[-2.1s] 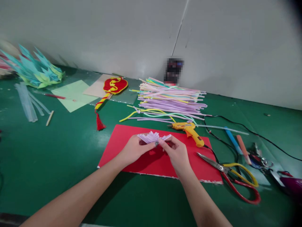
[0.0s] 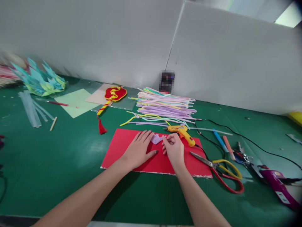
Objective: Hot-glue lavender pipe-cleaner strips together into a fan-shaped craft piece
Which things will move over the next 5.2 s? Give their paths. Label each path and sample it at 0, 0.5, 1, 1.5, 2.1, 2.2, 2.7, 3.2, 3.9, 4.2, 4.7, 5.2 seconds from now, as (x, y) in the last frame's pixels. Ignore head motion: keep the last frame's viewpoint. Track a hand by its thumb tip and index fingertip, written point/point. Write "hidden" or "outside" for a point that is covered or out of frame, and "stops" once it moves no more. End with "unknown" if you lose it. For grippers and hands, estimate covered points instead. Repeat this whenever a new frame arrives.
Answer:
single lavender pipe cleaner: (153, 124) (153, 124) (154, 126) (154, 124) (169, 138) (168, 136) (165, 141) (164, 141) (164, 145) (164, 148) (165, 149) (163, 150)
left hand: (157, 151)/(155, 134) (141, 127)/(145, 125) (137, 123)/(139, 123) (141, 121)/(142, 121) (156, 139)/(157, 139) (154, 139)/(156, 139) (156, 142)/(157, 142) (157, 144)/(158, 142) (159, 147)/(159, 147) (159, 150)/(160, 151) stops
right hand: (163, 136)/(168, 140) (163, 139)/(168, 143) (163, 140)/(167, 143) (163, 140)/(166, 139) (172, 135)/(171, 135) (171, 136)/(170, 135) (163, 142)/(163, 142) (162, 142)/(162, 142) (163, 142)/(161, 146) (162, 145)/(160, 149) (164, 142)/(164, 141) (172, 136)/(177, 129)

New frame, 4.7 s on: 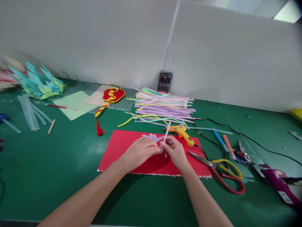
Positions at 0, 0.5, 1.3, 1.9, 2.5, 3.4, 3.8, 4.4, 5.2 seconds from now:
single lavender pipe cleaner: (161, 150) (160, 151) (153, 147) (153, 145) (154, 144) (152, 146) (152, 147) (152, 146) (155, 145)
left hand: (158, 153)/(159, 154) (157, 151)/(159, 153) (152, 147)/(152, 149) (150, 145)/(153, 142) (155, 147)/(157, 141) (141, 131)/(146, 128) (138, 131)/(143, 128) (143, 132)/(146, 126) (162, 163)/(160, 142)
right hand: (162, 142)/(162, 142) (170, 137)/(176, 130) (161, 145)/(160, 143) (161, 145)/(161, 140) (161, 144)/(159, 142) (160, 145)/(158, 143) (159, 146)/(156, 145) (169, 141)/(166, 141) (182, 134)/(185, 135)

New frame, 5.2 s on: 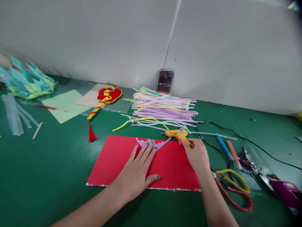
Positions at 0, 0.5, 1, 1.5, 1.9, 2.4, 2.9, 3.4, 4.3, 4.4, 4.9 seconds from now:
yellow hot glue gun: (182, 136) (189, 131) (203, 132) (192, 141) (186, 144) (189, 145) (189, 145) (196, 135) (181, 134) (177, 136) (175, 138)
scissors with red and yellow handles: (222, 180) (222, 180) (222, 180) (222, 180) (222, 180) (222, 180) (222, 180) (222, 180) (222, 180) (222, 180) (243, 189)
left hand: (160, 176)/(158, 150) (160, 175)/(158, 150) (150, 152)/(154, 140) (152, 156)/(156, 142) (147, 152)/(151, 152) (148, 152)/(151, 151) (149, 153)/(151, 151) (149, 153)/(151, 151) (146, 149)/(150, 145) (146, 149)/(150, 145) (146, 149)/(150, 141)
right hand: (183, 140)/(186, 141) (193, 139)/(193, 140) (196, 142)/(205, 137) (184, 151)/(197, 146) (181, 154)/(191, 149) (183, 156)/(194, 151) (185, 154)/(195, 148) (191, 143)/(197, 137) (180, 142)/(184, 134) (178, 143)/(180, 135) (200, 156)/(203, 156)

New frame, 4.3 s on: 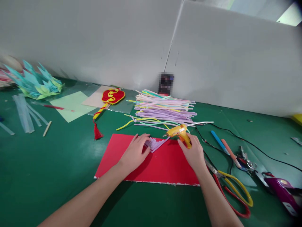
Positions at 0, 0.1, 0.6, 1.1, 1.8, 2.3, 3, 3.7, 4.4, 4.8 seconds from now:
yellow hot glue gun: (181, 132) (177, 134) (176, 136) (176, 136) (176, 136) (175, 136) (183, 132) (200, 127) (186, 130) (185, 129)
scissors with red and yellow handles: (221, 178) (221, 178) (238, 183) (221, 171) (226, 171) stops
left hand: (148, 146)/(152, 143) (148, 147)/(152, 143) (148, 146)/(152, 139) (148, 146)/(152, 139) (148, 147)/(152, 139) (147, 146)/(153, 143) (148, 146)/(153, 144) (148, 145)/(153, 139) (157, 133)/(161, 132) (156, 132)/(160, 131)
right hand: (180, 140)/(184, 134) (178, 141)/(181, 134) (199, 154)/(202, 154) (210, 158)/(210, 154) (204, 146)/(204, 142) (175, 141)/(179, 137) (180, 139)/(188, 134) (187, 134)/(197, 132) (178, 135)/(184, 135) (178, 135)/(184, 135)

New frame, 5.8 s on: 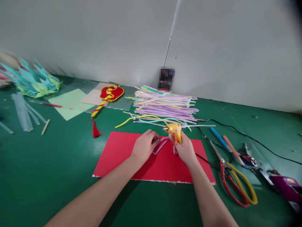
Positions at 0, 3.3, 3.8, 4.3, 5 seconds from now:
yellow hot glue gun: (175, 130) (202, 129) (204, 129) (196, 129) (195, 129)
right hand: (171, 135)/(172, 137) (197, 134)/(199, 136) (200, 135)/(201, 137) (200, 140)/(198, 133) (196, 136)/(196, 136)

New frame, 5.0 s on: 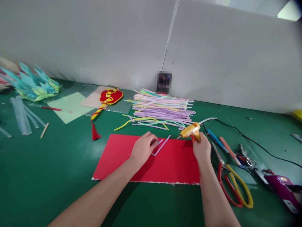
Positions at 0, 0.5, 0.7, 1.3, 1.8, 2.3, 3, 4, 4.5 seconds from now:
lavender fan-shaped pipe-cleaner piece: (158, 143) (158, 143) (158, 142) (158, 143) (158, 143) (158, 142) (158, 142) (152, 143) (152, 143)
yellow hot glue gun: (193, 131) (189, 132) (193, 131) (191, 131) (192, 129) (199, 127) (200, 127) (182, 131) (182, 130)
left hand: (157, 142)/(158, 143) (157, 142)/(158, 143) (158, 142)/(158, 143) (157, 142)/(158, 143) (157, 142)/(158, 143) (157, 142)/(158, 143) (157, 142)/(158, 143) (147, 134)/(148, 134) (144, 134)/(144, 137)
right hand: (194, 137)/(194, 137) (194, 139)/(192, 134) (195, 138)/(193, 135) (196, 139)/(194, 131) (191, 134)/(194, 130) (194, 132)/(197, 133) (195, 133)/(196, 138) (180, 139)/(183, 141) (180, 138)/(183, 141)

